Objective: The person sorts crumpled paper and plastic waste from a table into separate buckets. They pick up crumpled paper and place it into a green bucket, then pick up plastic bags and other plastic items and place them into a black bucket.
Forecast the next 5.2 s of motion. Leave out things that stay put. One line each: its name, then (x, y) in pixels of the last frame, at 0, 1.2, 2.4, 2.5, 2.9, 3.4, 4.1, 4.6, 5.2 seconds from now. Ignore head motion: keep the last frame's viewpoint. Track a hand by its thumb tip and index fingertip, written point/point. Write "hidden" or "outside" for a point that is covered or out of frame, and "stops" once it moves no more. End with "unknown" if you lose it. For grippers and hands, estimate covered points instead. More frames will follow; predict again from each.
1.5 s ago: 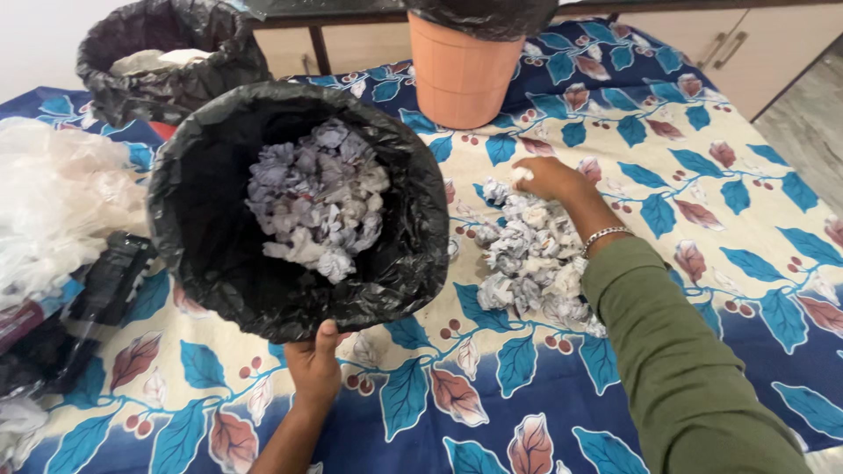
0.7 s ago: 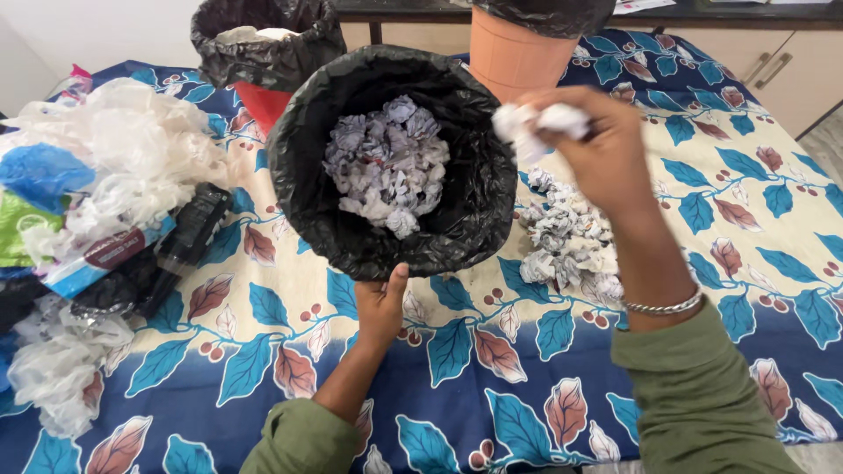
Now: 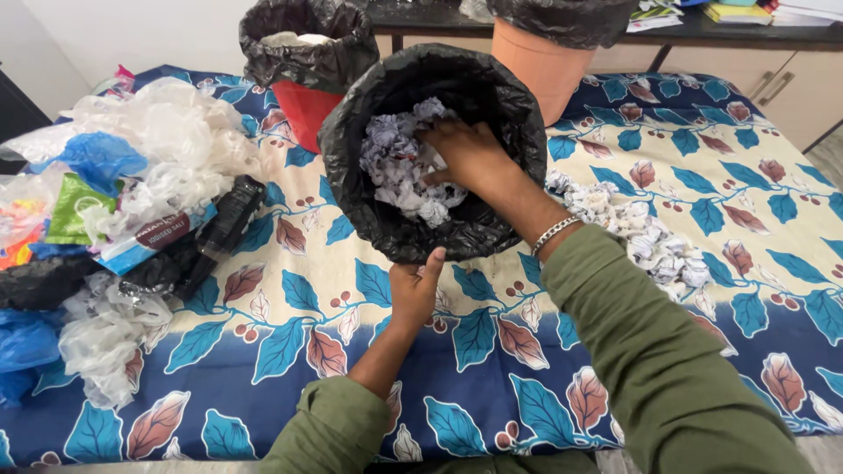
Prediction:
crumpled printed paper ball: hidden (522, 223) (470, 179) (454, 163) (422, 111) hidden hidden hidden hidden
crumpled white paper ball: hidden hidden hidden hidden hidden hidden (562, 263) (565, 265) (575, 226)
right hand: (426, 183)/(420, 134) (515, 235)/(519, 215) (473, 195)/(469, 161) (453, 178)/(450, 148) (430, 124)/(421, 104) (412, 141)/(398, 120) (579, 200)/(589, 191) (556, 283)/(552, 248) (576, 238)/(587, 215)

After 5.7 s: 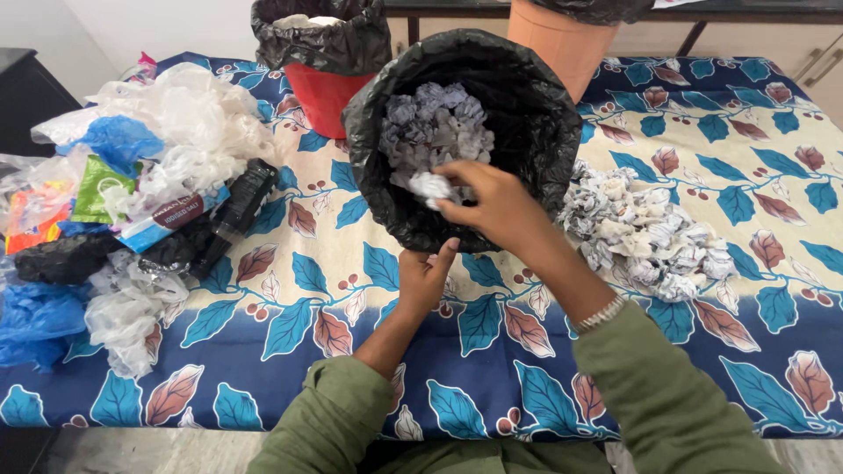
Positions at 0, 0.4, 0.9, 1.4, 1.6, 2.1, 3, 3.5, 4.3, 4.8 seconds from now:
bucket lined with black bag: (462, 141) (450, 139) (429, 135) (428, 139) (428, 136) (435, 132) (438, 134) (428, 135) stops
crumpled white paper ball: (431, 187) (407, 194) stops
crumpled white paper ball: hidden hidden (586, 208) (588, 202) (609, 184) (493, 124) (424, 127) hidden hidden hidden
small crumpled white paper ball: hidden hidden hidden hidden hidden hidden hidden hidden (561, 193) (605, 142)
left hand: (455, 241)/(448, 263) (451, 238)/(442, 263) (440, 236)/(435, 259) (440, 239)/(437, 260) (440, 237)/(436, 259) (445, 236)/(445, 245) (447, 237)/(441, 256) (438, 238)/(437, 254) (438, 240)/(434, 261) (440, 235)/(439, 253)
right hand: (439, 209)/(438, 170) (419, 206)/(416, 183) (595, 179)/(608, 154) (578, 213)/(594, 185) (592, 193)/(609, 165) (495, 143)/(499, 103) (419, 141)/(417, 101) (566, 163)/(576, 143) (552, 197)/(555, 195) (577, 134)/(588, 127)

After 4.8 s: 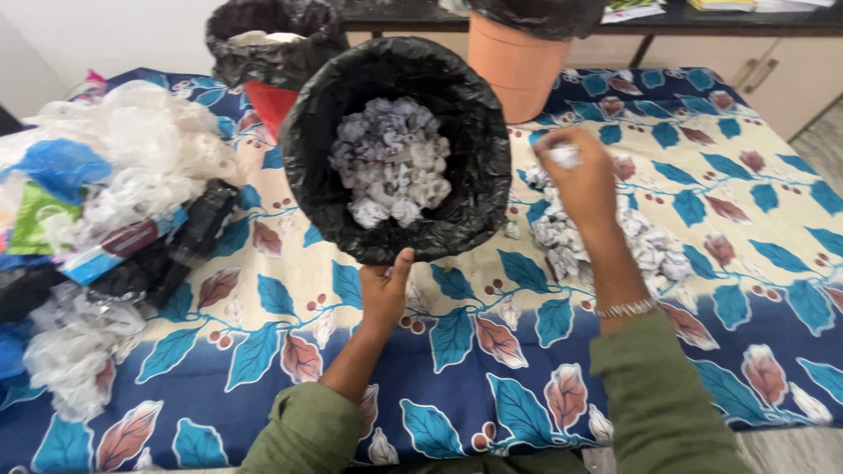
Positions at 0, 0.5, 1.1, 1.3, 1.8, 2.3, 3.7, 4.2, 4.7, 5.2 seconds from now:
bucket lined with black bag: (395, 150) (397, 153) (401, 152) (401, 153) (391, 150) (389, 151) (392, 150) (383, 153) stops
small crumpled white paper ball: (564, 157) (449, 152) (360, 167) hidden hidden hidden hidden hidden hidden hidden
small greenish paper scrap: (511, 229) (511, 229) (511, 229) (511, 229) (511, 229) (507, 226) (388, 182) stops
crumpled white paper ball: hidden hidden hidden hidden hidden (537, 177) hidden (541, 172) (561, 135) (555, 183)
left hand: (408, 252)/(408, 270) (410, 251)/(413, 263) (415, 251)/(411, 271) (414, 251)/(412, 268) (409, 251)/(408, 272) (406, 254)/(404, 275) (410, 252)/(409, 269) (403, 259)/(403, 267) (402, 260)/(401, 255) (403, 261)/(401, 252)
right hand: (537, 149)/(547, 142) (415, 182)/(433, 114) (353, 182)/(350, 156) (368, 185)/(367, 148) (526, 197)/(526, 171) (517, 233)/(503, 226) (474, 138)/(474, 133) (533, 180)/(536, 158) (558, 140)/(551, 130) (546, 197)/(564, 182)

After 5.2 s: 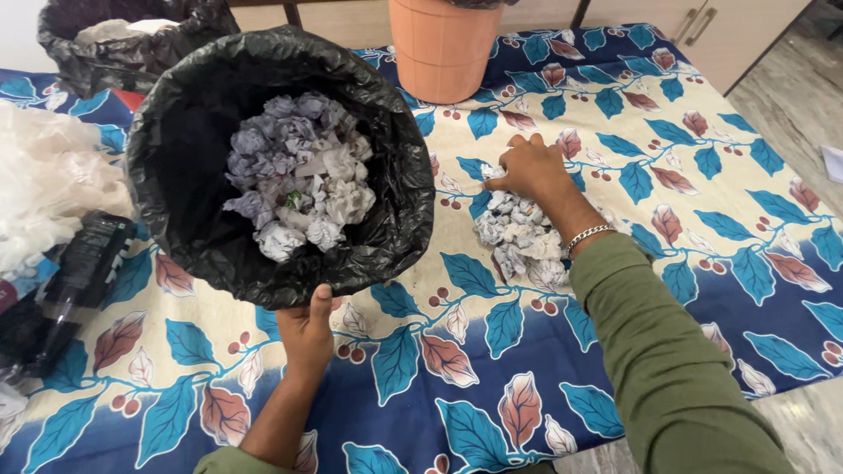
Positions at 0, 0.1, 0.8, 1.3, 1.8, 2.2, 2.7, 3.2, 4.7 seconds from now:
bucket lined with black bag: (281, 167) (281, 166) (296, 164) (303, 169) (308, 168) (303, 170) (306, 167) (277, 166) (280, 166)
crumpled white paper ball: (494, 172) (488, 167) (405, 175) (297, 203) hidden hidden hidden hidden hidden
left hand: (324, 290)/(323, 277) (325, 288)/(326, 279) (337, 282)/(334, 307) (339, 283)/(345, 287) (342, 282)/(348, 278) (337, 284)/(341, 275) (346, 279)/(345, 302) (324, 284)/(330, 295) (322, 285)/(325, 305)
right hand: (485, 191)/(504, 171) (479, 181)/(495, 160) (399, 210)/(405, 153) (298, 259)/(281, 208) (315, 150)/(312, 107) (314, 159)/(287, 119) (364, 243)/(372, 221) (525, 271)/(518, 225) (443, 291)/(434, 267)

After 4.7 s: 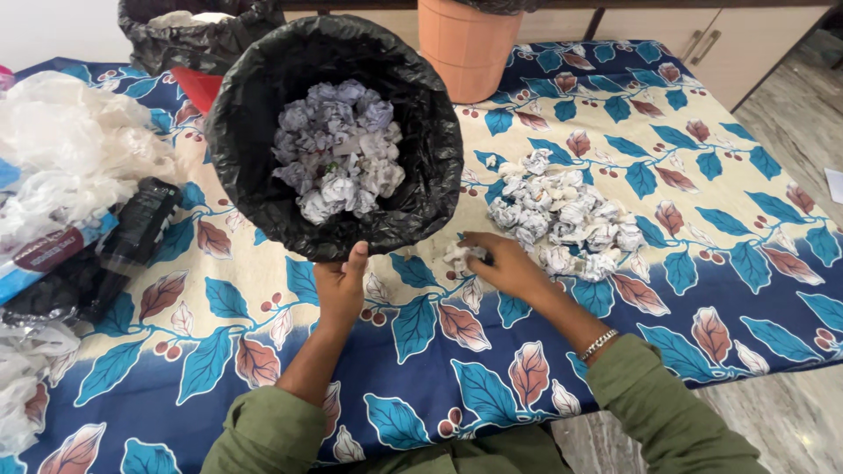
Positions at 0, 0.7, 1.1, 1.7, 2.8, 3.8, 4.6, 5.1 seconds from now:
bucket lined with black bag: (335, 138) (340, 138) (347, 138) (348, 145) (327, 161) (343, 141) (339, 141) (324, 135)
crumpled off-white paper piece: (462, 257) (484, 213) (342, 132) hidden hidden hidden hidden hidden
crumpled white paper piece: hidden hidden hidden hidden (497, 157) (335, 127) (307, 170) hidden
left hand: (362, 246)/(363, 266) (365, 245)/(368, 250) (370, 240)/(369, 261) (370, 246)/(372, 255) (357, 261)/(355, 249) (360, 240)/(364, 249) (359, 239)/(363, 261) (347, 238)/(354, 245)
right hand: (467, 261)/(459, 241) (491, 217)/(483, 202) (358, 136)/(343, 115) (466, 139)/(465, 127) (499, 167)/(486, 156) (321, 140)/(324, 111) (325, 164)/(310, 122) (527, 177)/(538, 159)

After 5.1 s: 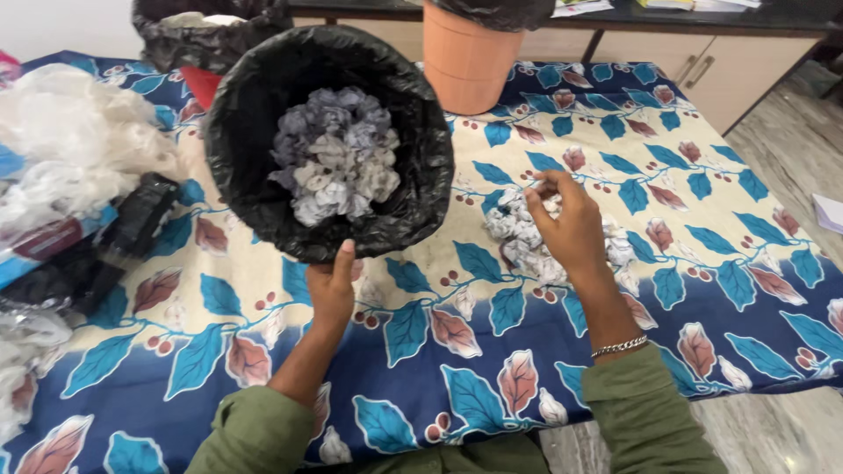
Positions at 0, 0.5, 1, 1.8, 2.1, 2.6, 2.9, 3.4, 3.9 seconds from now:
bucket lined with black bag: (331, 144) (355, 128) (358, 140) (380, 146) (377, 153) (380, 156) (372, 153) (359, 155) (366, 153)
crumpled white paper ball: hidden (519, 249) (514, 248) (492, 207) (313, 152) hidden hidden hidden hidden
crumpled grey-white paper ball: hidden hidden hidden hidden hidden hidden (487, 221) (498, 222) (511, 167)
left hand: (348, 245)/(354, 252) (361, 229)/(365, 245) (385, 248)/(382, 243) (404, 254)/(402, 243) (404, 254)/(402, 242) (407, 255)/(405, 245) (404, 256)/(403, 246) (396, 258)/(397, 262) (402, 256)/(403, 251)
right hand: (527, 192)/(538, 175) (501, 259)/(514, 236) (512, 265)/(508, 237) (489, 223)/(501, 200) (324, 168)/(332, 150) (327, 172)/(337, 149) (490, 156)/(497, 150) (512, 238)/(486, 203) (507, 181)/(508, 156)

